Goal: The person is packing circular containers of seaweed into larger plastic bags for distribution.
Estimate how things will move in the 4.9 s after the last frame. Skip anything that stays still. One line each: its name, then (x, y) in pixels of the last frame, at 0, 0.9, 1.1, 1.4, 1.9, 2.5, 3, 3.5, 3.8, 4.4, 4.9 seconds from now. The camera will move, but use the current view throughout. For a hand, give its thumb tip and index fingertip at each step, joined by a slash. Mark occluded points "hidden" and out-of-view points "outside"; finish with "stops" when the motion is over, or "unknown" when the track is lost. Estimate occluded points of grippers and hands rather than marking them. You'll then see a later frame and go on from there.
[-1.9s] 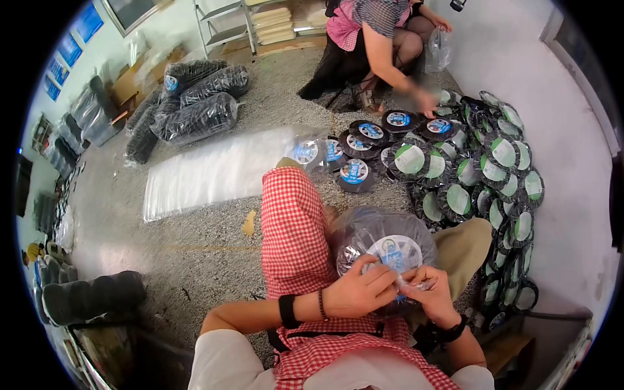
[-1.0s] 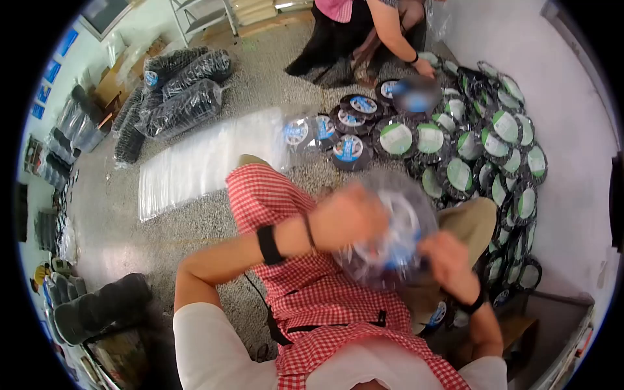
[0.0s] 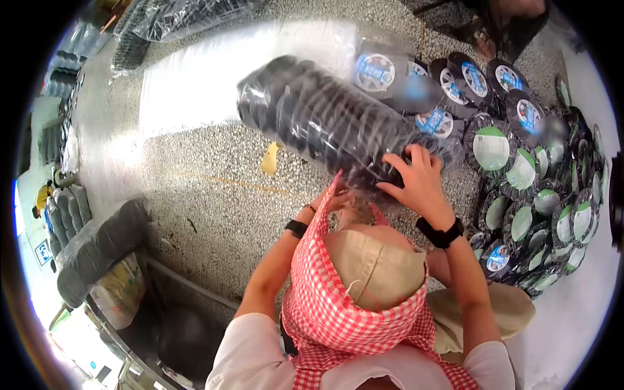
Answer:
large filled plastic bag of seaweed packs: (341, 127) (368, 145) (325, 81) (131, 34) stops
large clear plastic bag: (229, 68) (229, 68) (229, 68) (229, 68) (295, 69) (547, 137) (484, 338) (470, 348) (509, 251) (515, 186) (511, 201)
stack of round seaweed packs: hidden hidden hidden hidden hidden hidden (431, 318) (431, 318) (428, 319) (445, 294) (443, 302)
left hand: (350, 189)/(351, 176) (276, 135)/(264, 128) (219, 119)/(203, 100) (333, 91)/(331, 85) (363, 76)/(361, 74) unknown
right hand: (387, 180)/(393, 152) (441, 175)/(436, 168) (425, 144)/(410, 127) (375, 79)/(347, 72) (449, 207)/(439, 201) (520, 330)/(504, 307) (481, 364)/(481, 358) (483, 381)/(481, 381) (439, 324)/(436, 331) (446, 325)/(436, 323) (443, 310)/(441, 311)

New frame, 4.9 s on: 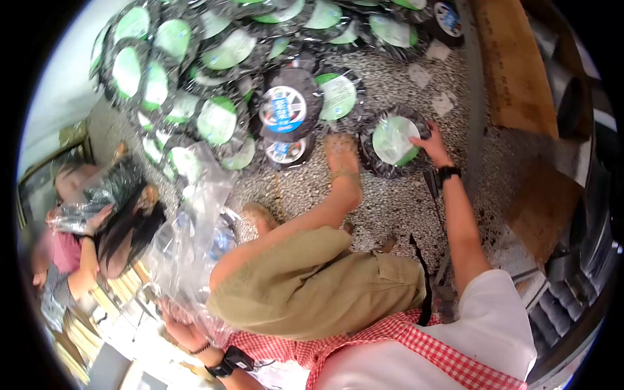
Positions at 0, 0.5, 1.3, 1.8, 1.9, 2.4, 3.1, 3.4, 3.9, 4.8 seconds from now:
large clear plastic bag: (193, 244) (202, 240) (210, 245) (192, 311) (211, 340) (249, 348) (238, 276) (365, 291) (333, 208) (307, 234)
stack of round seaweed packs: (395, 141) (344, 95) (215, 3) (87, 347) (147, 353) (230, 302) (172, 147) (290, 196) (284, 229) (284, 229)
left hand: (164, 301)/(165, 295) (160, 293)/(167, 301) (165, 295)/(167, 293) (187, 367)/(149, 362) outside outside outside/(341, 379) outside (305, 224)/(297, 210) (267, 297)/(269, 286)
right hand: (413, 130)/(426, 118) (378, 81)/(385, 71) outside (167, 353)/(147, 338) (201, 365)/(183, 361) (207, 302)/(196, 298) (193, 165)/(195, 157) (292, 176)/(285, 164) (313, 239)/(314, 233) (118, 80)/(124, 60)

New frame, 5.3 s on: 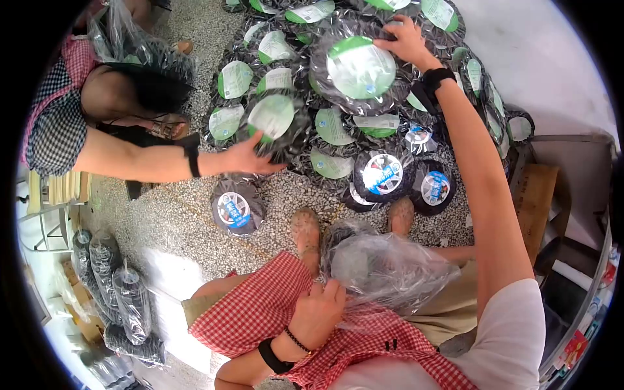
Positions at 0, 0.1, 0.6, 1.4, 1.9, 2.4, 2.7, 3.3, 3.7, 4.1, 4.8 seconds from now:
large clear plastic bag: (385, 271) (381, 272) (389, 333) (417, 370) (401, 362) (393, 351) (406, 368) outside (356, 302) (305, 297) (315, 315)
stack of round green-label seaweed packs: (359, 68) (357, 84) (421, 280) (530, 310) (556, 284) (395, 327) (373, 291) (363, 257) stops
stack of round blue-label seaweed packs: (382, 175) (382, 175) (382, 175) (382, 175) (382, 175) (382, 175) (382, 175) (382, 175) (382, 175) (387, 196) (416, 176)
left hand: (335, 300)/(337, 293) (331, 298)/(330, 290) (374, 326)/(370, 288) (368, 378)/(384, 378) (339, 371)/(336, 372) (370, 374)/(365, 372) outside outside (277, 385)/(250, 358) (229, 374)/(193, 337) (230, 389)/(191, 355)
right hand: (376, 41)/(381, 29) (373, 57)/(376, 42) (472, 294)/(474, 275) (518, 337)/(524, 322) (536, 322)/(542, 304) (439, 327)/(440, 328) (378, 279)/(376, 276) (417, 338)/(418, 321) (474, 189)/(465, 183) (416, 186)/(416, 178) (441, 183)/(433, 179)

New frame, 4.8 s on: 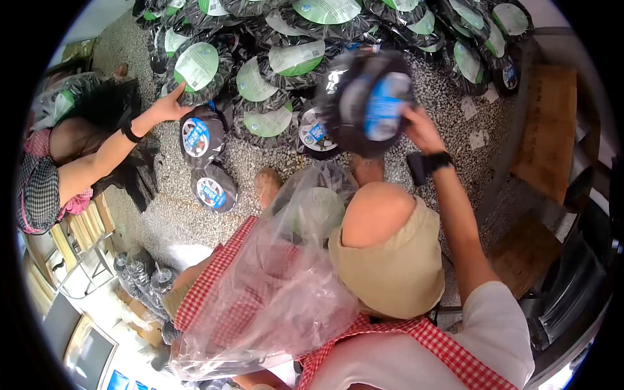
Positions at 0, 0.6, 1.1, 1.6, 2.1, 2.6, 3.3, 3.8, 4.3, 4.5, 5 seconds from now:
large clear plastic bag: (278, 283) (249, 343) (286, 379) (293, 357) (240, 365) (257, 244) (252, 242) (241, 237) (208, 378) outside outside
stack of round blue-label seaweed packs: (369, 102) (504, 93) (307, 321) (315, 251) (301, 206) (301, 206) (301, 206) (301, 206) (301, 206) hidden hidden
stack of round green-label seaweed packs: hidden hidden hidden hidden (70, 286) outside outside outside hidden (241, 251) (325, 240)
left hand: (202, 357)/(171, 333) (213, 380)/(171, 355) outside/(211, 386) outside (240, 381)/(214, 350) (217, 325)/(196, 281) (218, 307)/(193, 254) (186, 297)/(157, 242) (203, 376)/(131, 345) outside/(161, 383) outside
right hand: (399, 105)/(393, 100) (540, 163)/(528, 148) (386, 351)/(374, 360) (327, 282)/(312, 272) outside outside outside outside (508, 313)/(106, 376) (317, 269)/(310, 262) (281, 246)/(269, 242)

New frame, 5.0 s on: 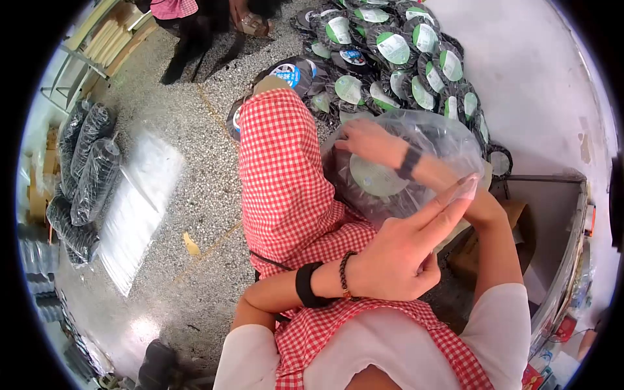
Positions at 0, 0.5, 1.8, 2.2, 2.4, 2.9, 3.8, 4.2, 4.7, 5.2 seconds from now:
large clear plastic bag: (405, 171) (423, 148) (357, 141) (377, 125) (385, 120) (388, 134) (395, 182) (467, 181) (400, 167) (355, 138)
stack of round green-label seaweed packs: (375, 174) (358, 156) (358, 156) (358, 156) (358, 156) hidden hidden hidden hidden hidden
stack of round green-label seaweed packs: hidden hidden (488, 139) (476, 106) (491, 100) (431, 166) (387, 108) (388, 178) (359, 152) (359, 152)
stack of round green-label seaweed packs: hidden hidden hidden hidden hidden hidden hidden hidden (494, 109) (452, 115)
left hand: (424, 255)/(467, 183) (392, 217)/(408, 186) (325, 93)/(301, 64) (349, 82)/(317, 50) (355, 83)/(320, 48) (422, 160)/(405, 112) (330, 198)/(313, 97) (418, 241)/(445, 143) (343, 226)/(344, 129) (295, 93)/(291, 54)
right hand: (357, 151)/(348, 146) (390, 193)/(377, 180) (495, 150)/(492, 145) (484, 118)/(481, 119) (506, 120)/(503, 117) (478, 187)/(473, 164) (440, 134)/(444, 121) (373, 153)/(365, 137) (398, 172)/(393, 165) (457, 121)/(462, 140)

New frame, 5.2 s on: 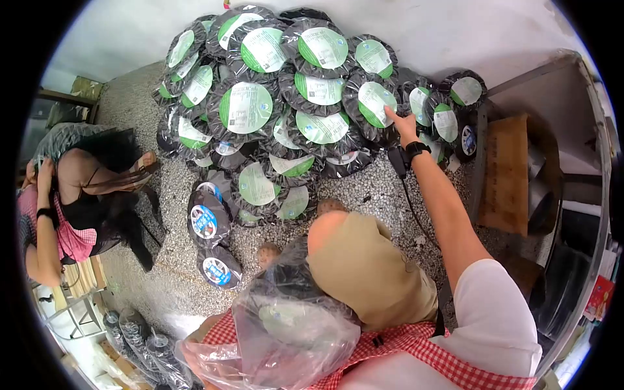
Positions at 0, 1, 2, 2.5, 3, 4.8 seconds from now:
large clear plastic bag: (283, 327) (284, 319) outside outside outside (279, 339)
stack of round green-label seaweed packs: (374, 104) (323, 68) outside outside (314, 367) (277, 333)
left hand: (217, 378)/(180, 337) (204, 372)/(176, 337) outside outside outside (259, 346)/(252, 321)
right hand: (386, 105)/(409, 112) (352, 63)/(353, 61) outside outside (320, 358)/(289, 362) (261, 121)/(267, 107)

